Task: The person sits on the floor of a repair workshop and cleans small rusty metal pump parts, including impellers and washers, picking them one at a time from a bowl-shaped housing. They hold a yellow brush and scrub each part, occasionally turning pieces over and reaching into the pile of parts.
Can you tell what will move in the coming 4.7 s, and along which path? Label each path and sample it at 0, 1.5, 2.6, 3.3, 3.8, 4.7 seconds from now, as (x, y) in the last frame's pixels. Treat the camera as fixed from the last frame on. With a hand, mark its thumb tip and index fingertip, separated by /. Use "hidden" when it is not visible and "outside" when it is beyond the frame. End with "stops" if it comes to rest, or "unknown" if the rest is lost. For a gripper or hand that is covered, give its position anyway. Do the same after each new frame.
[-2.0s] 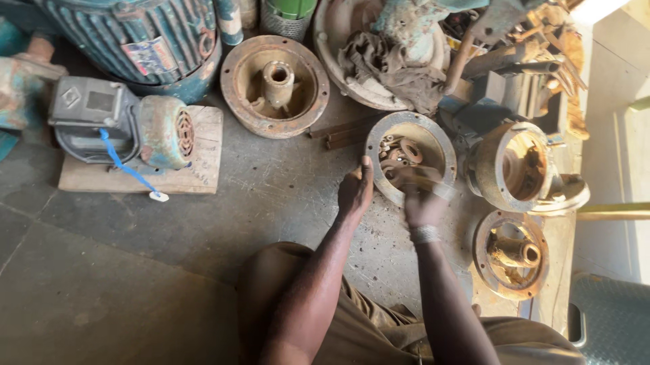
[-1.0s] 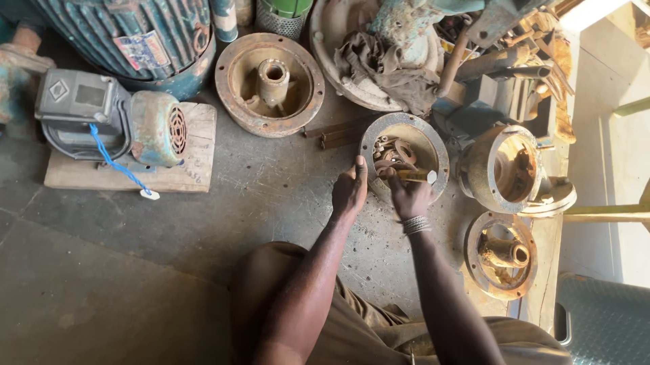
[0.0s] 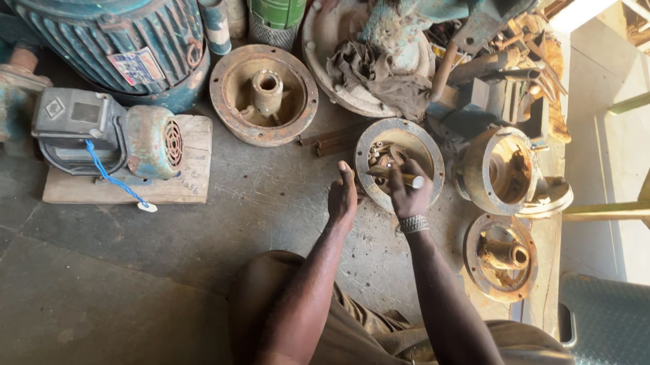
yellow-handled scraping brush: (398, 176) (406, 194) (418, 199) (409, 198) (404, 199) (410, 200)
right hand: (396, 166)/(395, 173) (402, 189)/(404, 182) (403, 185)/(401, 186) (402, 191)/(396, 193) (395, 191)/(393, 192) (397, 184)/(398, 188)

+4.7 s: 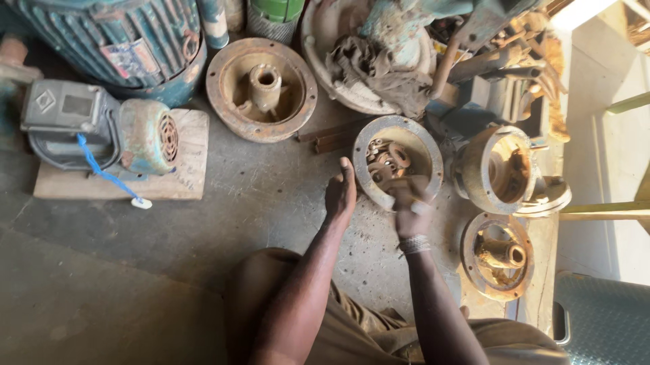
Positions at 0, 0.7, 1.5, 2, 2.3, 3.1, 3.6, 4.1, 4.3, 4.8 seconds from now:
yellow-handled scraping brush: (408, 198) (420, 184) (418, 192) (419, 189) (416, 197) (416, 201) (412, 198) (413, 198) (407, 197) (405, 198)
right hand: (395, 182)/(397, 186) (412, 172)/(406, 178) (407, 180)/(405, 180) (410, 178)/(406, 183) (397, 181)/(398, 189) (398, 183)/(400, 191) (403, 186)/(400, 191) stops

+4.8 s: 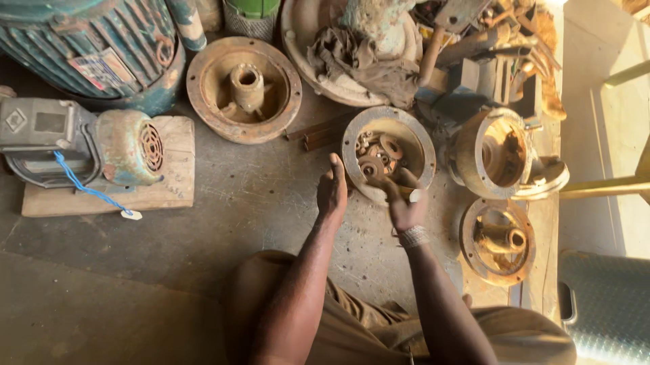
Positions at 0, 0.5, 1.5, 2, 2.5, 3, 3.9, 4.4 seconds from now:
yellow-handled scraping brush: (398, 189) (394, 190) (397, 190) (397, 188) (405, 194) (404, 195) (390, 191) (375, 175)
left hand: (335, 156)/(349, 187) (333, 156)/(349, 179) (334, 155)/(348, 175) (335, 155)/(350, 178) (335, 156)/(350, 170) (337, 156)/(350, 173) (338, 163)/(348, 178) (342, 161)/(350, 173)
right hand: (394, 181)/(398, 179) (386, 179)/(386, 182) (394, 176)/(398, 173) (393, 172)/(392, 175) (396, 178)/(395, 187) (394, 179)/(393, 189) (381, 183)/(382, 177) (368, 165)/(364, 166)

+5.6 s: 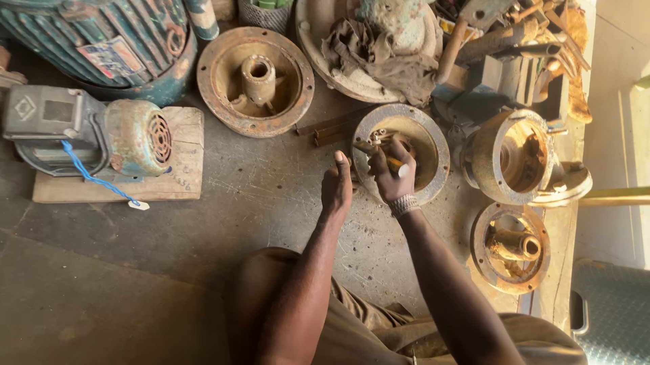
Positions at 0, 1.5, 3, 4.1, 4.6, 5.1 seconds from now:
yellow-handled scraping brush: (385, 158) (423, 194) (416, 190) (405, 193) (407, 191) (408, 186)
left hand: (338, 153)/(342, 184) (355, 154)/(358, 155) (351, 150)/(354, 155) (351, 151)/(354, 160) (351, 150)/(353, 158) (352, 151)/(360, 161)
right hand: (376, 151)/(375, 153) (411, 184)/(409, 187) (401, 179)/(396, 180) stops

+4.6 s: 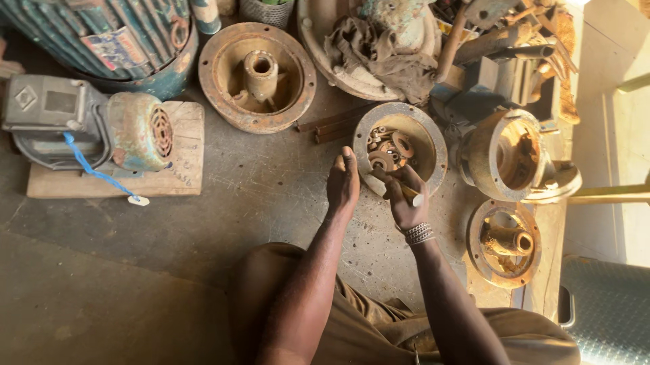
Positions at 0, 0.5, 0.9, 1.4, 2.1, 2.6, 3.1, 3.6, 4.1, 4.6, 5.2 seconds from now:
yellow-handled scraping brush: (401, 189) (402, 184) (414, 188) (414, 192) (404, 185) (407, 185) (406, 186) (412, 181) (414, 181) (412, 185) (398, 186)
left hand: (346, 147)/(348, 156) (348, 149)/(355, 159) (349, 147)/(351, 157) (352, 149)/(358, 159) (332, 153)/(339, 139) (335, 152)/(342, 137) (335, 152)/(347, 138) stops

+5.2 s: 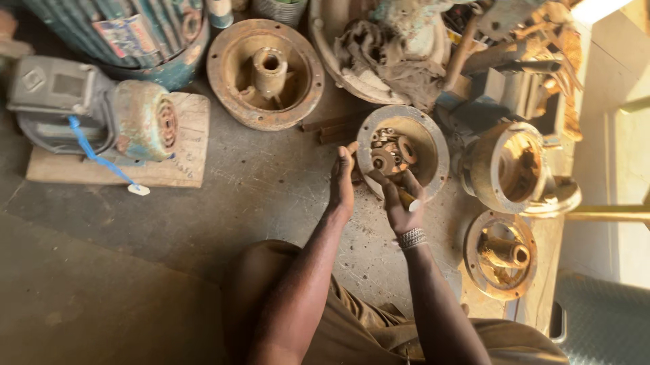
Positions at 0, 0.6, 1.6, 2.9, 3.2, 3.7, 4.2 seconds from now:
yellow-handled scraping brush: (398, 192) (413, 197) (415, 199) (418, 195) (408, 201) (407, 191) (417, 193)
right hand: (398, 183)/(393, 180) (395, 183)/(395, 183) (397, 186)/(398, 184) (404, 184)/(404, 188) (405, 183)/(404, 185) (400, 172)/(404, 175) (416, 173)/(416, 175)

